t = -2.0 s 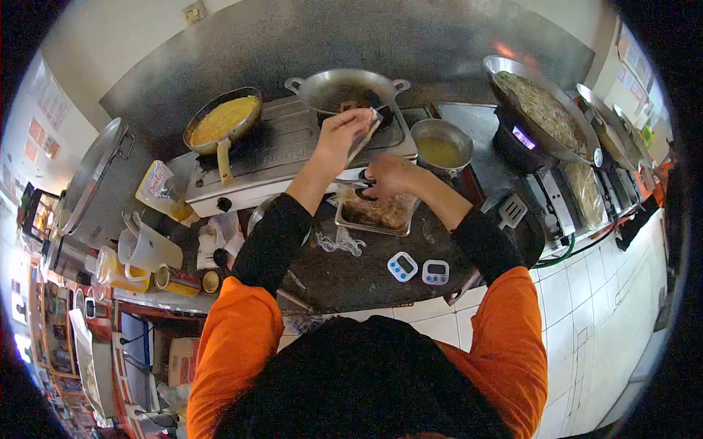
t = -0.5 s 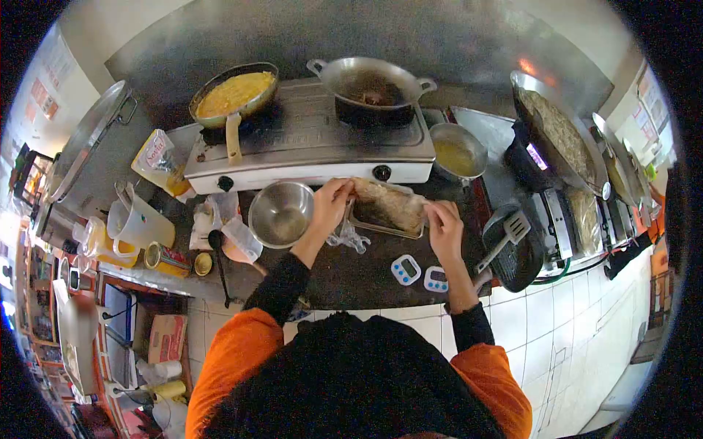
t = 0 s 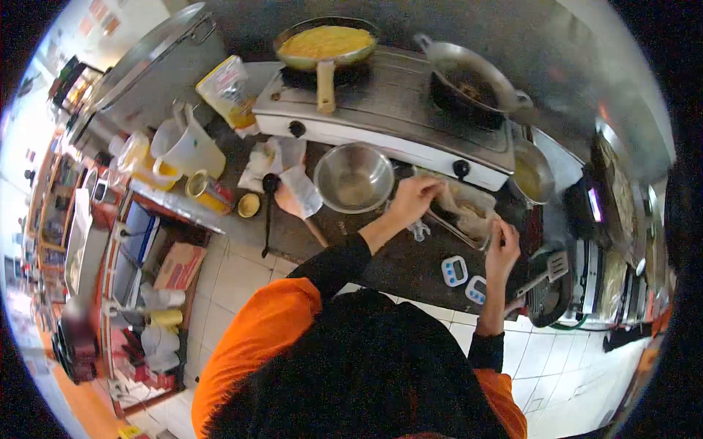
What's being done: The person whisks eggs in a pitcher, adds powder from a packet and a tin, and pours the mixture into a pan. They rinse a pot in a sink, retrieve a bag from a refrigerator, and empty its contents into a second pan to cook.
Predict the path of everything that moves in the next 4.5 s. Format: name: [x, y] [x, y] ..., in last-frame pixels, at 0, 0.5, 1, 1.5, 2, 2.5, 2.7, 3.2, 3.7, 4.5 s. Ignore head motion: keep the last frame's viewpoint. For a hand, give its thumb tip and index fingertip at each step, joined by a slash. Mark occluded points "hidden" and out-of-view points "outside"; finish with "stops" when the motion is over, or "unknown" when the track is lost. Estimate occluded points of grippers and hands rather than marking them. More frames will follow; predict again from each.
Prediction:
clear plastic bag of shredded meat: [464, 212] [465, 210] [465, 210] [465, 210] [464, 204] [461, 205] [463, 204] [476, 216] [484, 220] [478, 221]
black long-handled spoon: [269, 209] [269, 209] [324, 196] [395, 208] [461, 220] [457, 221] [463, 222] [481, 241] [497, 255] [492, 89]
left hand: [438, 189]/[438, 182] [252, 211]/[248, 206] [249, 184]/[246, 176] [447, 234]/[442, 184] [444, 229]/[447, 183] [440, 226]/[451, 180] [443, 223]/[451, 180] [450, 230]/[461, 196] [462, 230]/[470, 194] [466, 173]/[454, 171]
right hand: [501, 226]/[503, 222] [283, 226]/[292, 224] [345, 225]/[353, 218] [482, 245]/[485, 238] [468, 231]/[466, 228] [464, 234]/[463, 227] [471, 239]/[468, 233] [483, 263]/[483, 255] [500, 270]/[498, 262] [508, 91]/[504, 88]

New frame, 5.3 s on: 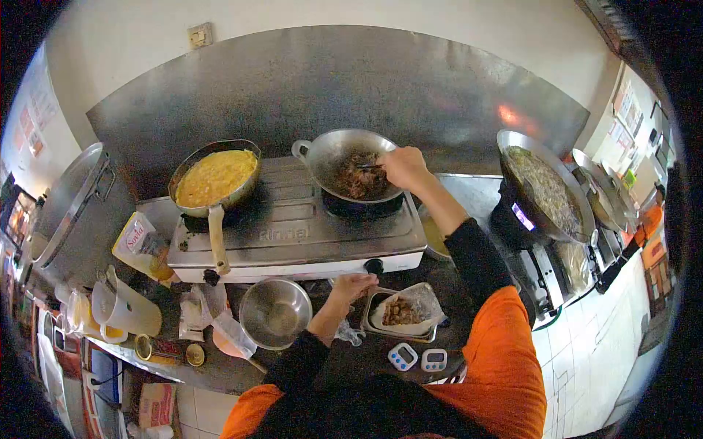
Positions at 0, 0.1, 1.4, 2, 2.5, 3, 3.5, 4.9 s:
black long-handled spoon: [368, 167] [364, 174] hidden [356, 332] [363, 334] [363, 334] hidden hidden
pink spatula with wooden handle: [244, 356] [244, 356] [244, 356] [244, 356] [238, 369] [252, 260] [246, 157] [228, 176]
left hand: [374, 279]/[374, 278] [371, 281]/[371, 279] [230, 360]/[227, 353] [171, 347]/[168, 340] [177, 351]/[174, 341] [180, 296]/[180, 282] [204, 239]/[206, 249] [193, 243]/[195, 252]
right hand: [388, 172]/[383, 170] [385, 173]/[378, 171] [384, 178]/[379, 174] [378, 331]/[375, 319] [272, 401]/[281, 394] [324, 330]/[329, 299] [255, 158]/[258, 154] [230, 161]/[240, 157]

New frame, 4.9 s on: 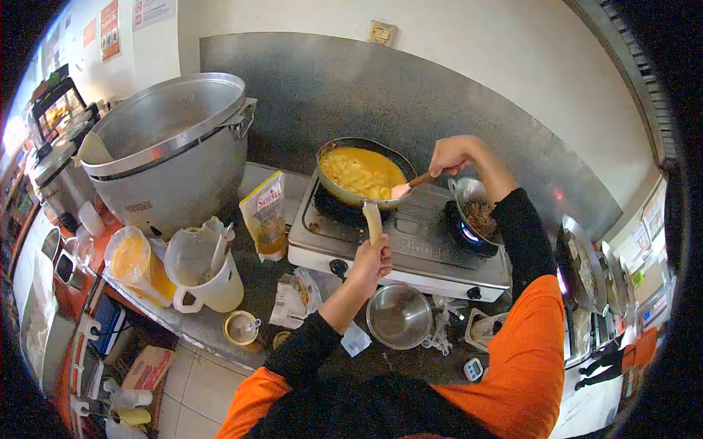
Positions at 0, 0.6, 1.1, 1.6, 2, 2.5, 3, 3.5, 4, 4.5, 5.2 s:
pink spatula with wooden handle: [412, 184] [364, 173] [374, 159] [390, 183] [359, 182] [393, 168] [389, 177] [395, 164] [380, 168] [358, 170] [351, 160]
left hand: [387, 235]/[383, 244] [381, 235]/[375, 243] [376, 237]/[373, 243] stops
right hand: [436, 176]/[441, 176] [390, 177]/[390, 176] [400, 168]/[391, 158] [422, 185]/[411, 176] [390, 194]/[386, 187] [417, 180]/[417, 176] [410, 191]/[406, 183] [424, 178]/[418, 172] [399, 178]/[400, 176] [376, 179]/[378, 178] [380, 177]/[380, 171]

